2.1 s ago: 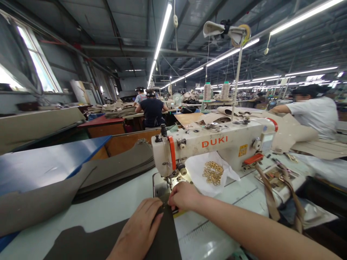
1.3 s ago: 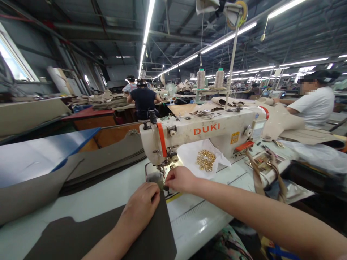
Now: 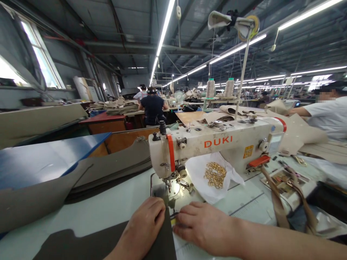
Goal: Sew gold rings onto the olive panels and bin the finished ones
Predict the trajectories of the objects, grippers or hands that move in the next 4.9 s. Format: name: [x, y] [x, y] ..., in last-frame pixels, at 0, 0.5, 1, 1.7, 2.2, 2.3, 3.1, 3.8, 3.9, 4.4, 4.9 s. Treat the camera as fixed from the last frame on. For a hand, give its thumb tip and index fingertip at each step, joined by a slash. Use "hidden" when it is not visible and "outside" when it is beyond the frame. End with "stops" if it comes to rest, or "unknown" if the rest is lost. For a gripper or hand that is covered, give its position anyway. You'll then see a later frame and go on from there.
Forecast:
olive fabric panel: [114, 246] [117, 235] [114, 238] [112, 244] [117, 234] [120, 230] [125, 215] [120, 222] [121, 222] [122, 217] [123, 212]
left hand: [162, 208]/[167, 214] [160, 208]/[165, 216] [161, 209]/[167, 215] [161, 209]/[167, 215] [162, 203]/[169, 206] [164, 200]/[170, 202] [164, 189]/[170, 190] [163, 193]/[170, 191] [161, 196]/[170, 192] [160, 199]/[169, 193] [161, 194]/[169, 190]
right hand: [183, 237]/[178, 233] [166, 234]/[171, 233] [169, 237]/[169, 234] [169, 227]/[167, 225] [172, 218]/[173, 217] [172, 215]/[174, 213] [172, 203]/[173, 203] [170, 210]/[170, 209] [170, 210]/[170, 211] [171, 208]/[171, 211] [170, 207]/[171, 209]

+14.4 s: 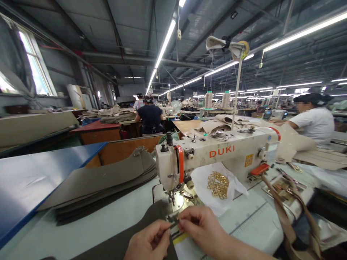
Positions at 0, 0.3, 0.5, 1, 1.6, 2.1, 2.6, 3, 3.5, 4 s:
olive fabric panel: [119, 247] [119, 247] [119, 247] [119, 247] [119, 247] [119, 247] [119, 247] [119, 247] outside outside
gold ring with olive tab: [173, 225] [175, 227] [174, 227] [170, 224] [169, 234] [170, 228] [170, 225] [170, 226] [172, 231] [165, 228]
right hand: [180, 223]/[176, 228] [181, 233]/[174, 231] [179, 224]/[176, 228] [169, 222]/[172, 222] [166, 250]/[170, 231] [170, 228]/[176, 231] [168, 230]/[175, 229] [170, 229]/[172, 228] [177, 230]/[179, 230] [167, 227]/[168, 230]

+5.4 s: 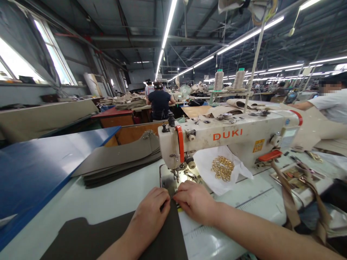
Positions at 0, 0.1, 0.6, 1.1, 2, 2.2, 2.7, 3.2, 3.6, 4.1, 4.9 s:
olive fabric panel: [117, 237] [117, 237] [120, 234] [121, 225] [120, 226] [118, 228] [116, 232] [116, 233] [118, 234] [117, 236] [134, 203]
left hand: [166, 199]/[170, 206] [166, 199]/[170, 205] [167, 198]/[171, 205] [166, 200]/[171, 204] [169, 199]/[173, 205] [169, 200]/[172, 205] [165, 201]/[169, 202] [169, 200]/[172, 209] [168, 198]/[172, 205] [168, 198]/[172, 205] [174, 185]/[178, 190]
right hand: [177, 201]/[177, 206] [177, 200]/[176, 205] [185, 227]/[182, 223] [176, 219]/[175, 221] [175, 215]/[173, 212] [175, 214]/[174, 213] [176, 214]/[175, 214] [176, 214]/[174, 214] [178, 217]/[175, 213] [176, 216]/[173, 212] [182, 198]/[181, 195]

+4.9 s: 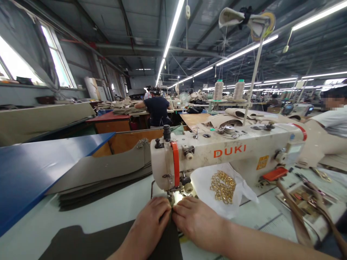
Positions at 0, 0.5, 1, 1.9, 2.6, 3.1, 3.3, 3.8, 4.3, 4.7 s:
olive fabric panel: [114, 243] [119, 231] [119, 230] [114, 238] [117, 241] [123, 235] [123, 236] [117, 242] [111, 246] [120, 230]
left hand: [168, 209]/[173, 216] [168, 202]/[173, 205] [168, 202]/[173, 204] [168, 207]/[172, 211] [169, 211]/[172, 219] [171, 212]/[174, 216] [172, 213]/[174, 217] [170, 212]/[173, 219] [168, 213]/[175, 216] [170, 203]/[174, 207]
right hand: [176, 227]/[176, 223] [176, 218]/[175, 216] [176, 217]/[174, 215] [172, 228]/[174, 225] [172, 238]/[174, 236] [172, 240]/[175, 235] [171, 239]/[175, 236] [172, 237]/[174, 233] [173, 234]/[173, 230] [174, 221]/[175, 218]

